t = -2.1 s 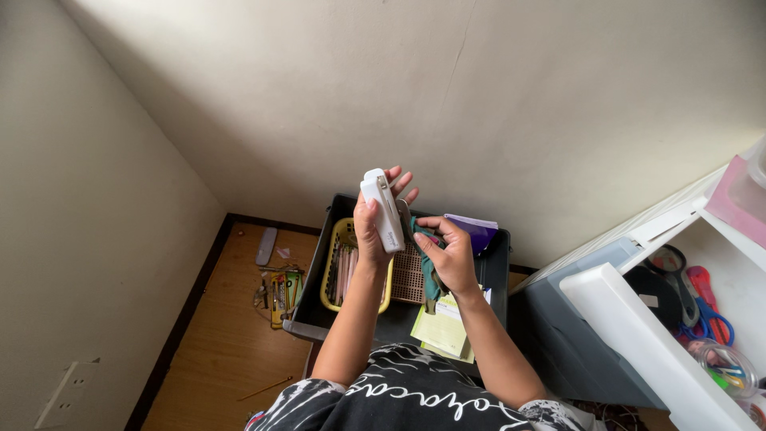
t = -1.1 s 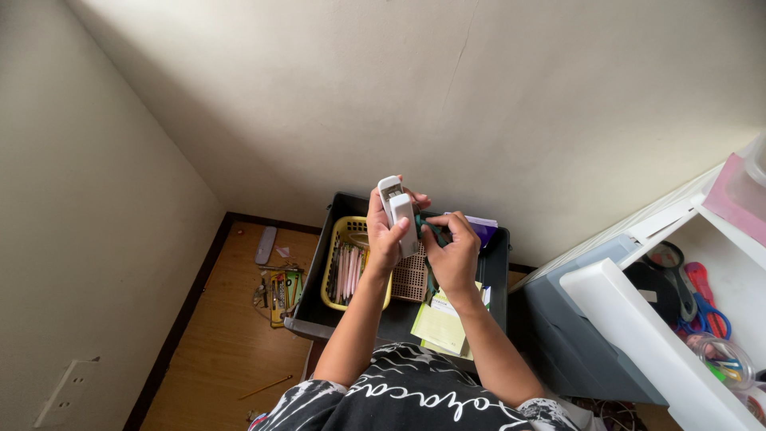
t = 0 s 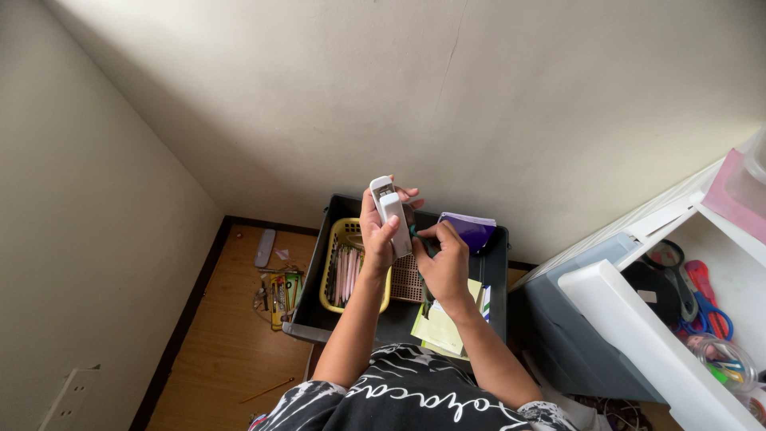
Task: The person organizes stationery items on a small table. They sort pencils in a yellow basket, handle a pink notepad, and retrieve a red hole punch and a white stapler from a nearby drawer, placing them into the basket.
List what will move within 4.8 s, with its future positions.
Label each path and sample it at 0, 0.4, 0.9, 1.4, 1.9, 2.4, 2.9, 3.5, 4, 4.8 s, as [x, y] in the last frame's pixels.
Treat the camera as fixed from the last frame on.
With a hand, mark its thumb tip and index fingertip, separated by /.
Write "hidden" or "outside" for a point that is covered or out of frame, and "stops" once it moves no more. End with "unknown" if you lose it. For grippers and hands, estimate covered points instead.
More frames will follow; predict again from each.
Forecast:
white stapler: [391, 215] [407, 218] [394, 215] [382, 212] [418, 222] [418, 219] [409, 215] [436, 218] [434, 229] [433, 229]
teal patterned cleaning cloth: [423, 245] [431, 243] [429, 242] [433, 238] [443, 241] [456, 222] [423, 233] [455, 219] [457, 212] [457, 191]
left hand: [398, 218]/[391, 178] [415, 227]/[408, 182] [399, 220]/[395, 177] [385, 210]/[375, 174] [432, 236]/[416, 188] [430, 224]/[417, 191] [393, 207]/[399, 181] [428, 215]/[430, 184] [423, 215]/[446, 212] [424, 213]/[437, 211]
right hand: [414, 239]/[423, 236] [423, 228]/[432, 227] [427, 227]/[433, 227] [430, 226]/[438, 223] [432, 222]/[440, 222] [458, 215]/[467, 214] [419, 243]/[425, 217] [431, 222]/[459, 196] [440, 212]/[448, 198] [467, 194]/[463, 179]

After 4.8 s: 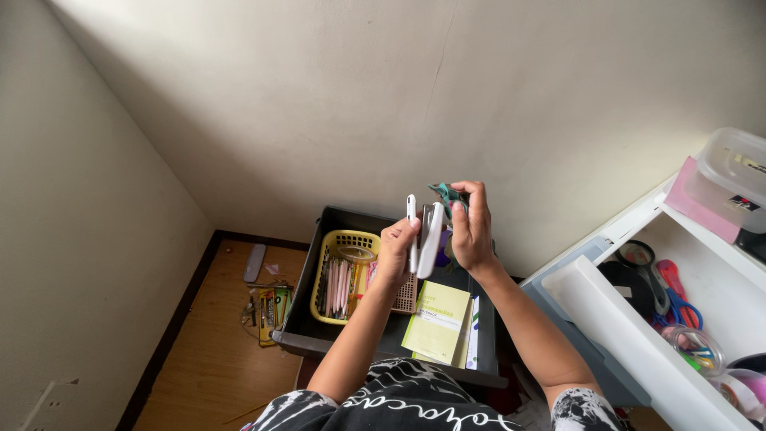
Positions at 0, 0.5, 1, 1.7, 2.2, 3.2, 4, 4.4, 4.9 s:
white stapler: [424, 236] [405, 229] [414, 235] [419, 232] [419, 230] [411, 230] [417, 239] [410, 232] [410, 231]
teal patterned cleaning cloth: [448, 198] [418, 231] [423, 226] [418, 219] [429, 242] [423, 248] [411, 207] [416, 225] [418, 257]
left hand: [415, 220]/[428, 218] [388, 212]/[404, 199] [398, 212]/[406, 194] [398, 210]/[414, 193] [398, 212]/[418, 201] [388, 213]/[409, 202] [399, 217]/[422, 222] [393, 215]/[415, 219] [390, 215]/[408, 204]
right hand: [456, 201]/[453, 186] [420, 246]/[409, 227] [428, 242]/[421, 234] [429, 240]/[416, 230] [429, 261]/[417, 255] [423, 269]/[411, 264] [423, 216]/[413, 208] [416, 246]/[407, 237] [418, 281]/[408, 272]

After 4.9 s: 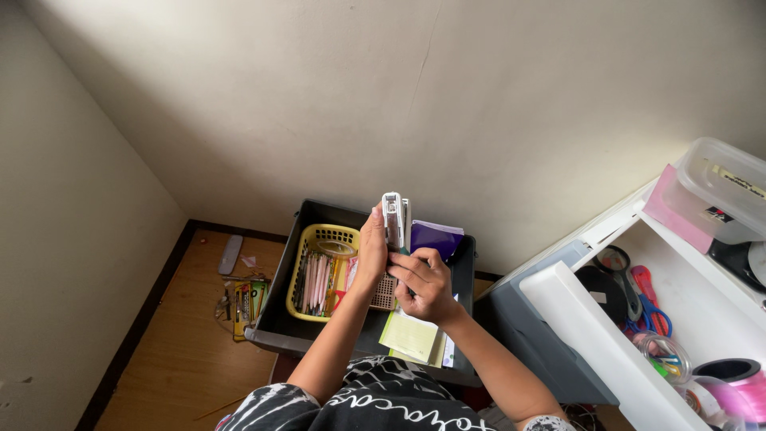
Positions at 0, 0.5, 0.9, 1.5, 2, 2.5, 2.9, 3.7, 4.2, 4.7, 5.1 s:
white stapler: [395, 226] [408, 237] [408, 238] [390, 226] [404, 238] [395, 233] [386, 227] [391, 233] [385, 230] [399, 239] [384, 232]
teal patterned cleaning cloth: [402, 253] [405, 225] [405, 220] [399, 255] [406, 227] [402, 225] [397, 241] [399, 225] [390, 257] [417, 209] [405, 243]
left hand: [375, 209]/[393, 199] [393, 217]/[413, 206] [389, 219]/[412, 210] [368, 208]/[390, 196] [389, 218]/[411, 207] [393, 215]/[403, 201] [380, 209]/[394, 205] [381, 213]/[400, 214] [370, 211]/[397, 211] [387, 217]/[407, 220] [369, 215]/[392, 211]
right hand: [402, 277]/[392, 268] [415, 241]/[405, 233] [414, 239]/[405, 230] [396, 277]/[385, 269] [413, 239]/[402, 232] [408, 242]/[401, 231] [401, 263]/[392, 253] [409, 244]/[401, 232] [399, 270]/[388, 262] [425, 222]/[418, 200] [388, 247]/[405, 215]

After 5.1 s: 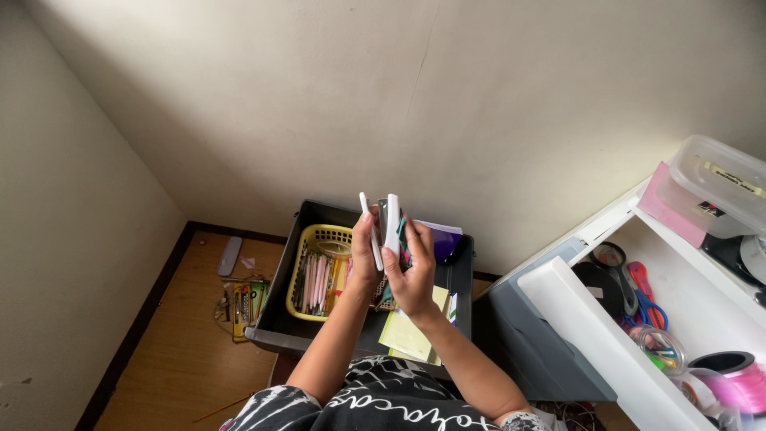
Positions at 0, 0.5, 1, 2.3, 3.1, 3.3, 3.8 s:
white stapler: [382, 231] [390, 225] [386, 218] [400, 229] [390, 197] [399, 199] [401, 204]
teal patterned cleaning cloth: [403, 242] [398, 287] [404, 242] [407, 218] [391, 240] [399, 230] [407, 211]
left hand: [367, 215]/[391, 211] [374, 215]/[383, 192] [387, 215]/[386, 191] [386, 219]/[400, 229] [373, 189]/[393, 192] [382, 193]/[403, 191] [387, 198]/[409, 199]
right hand: [386, 247]/[402, 214] [385, 256]/[397, 238] [383, 257]/[404, 228] [407, 231]/[407, 206] [389, 254]/[390, 232] [395, 245]/[397, 221] [402, 222]/[407, 198]

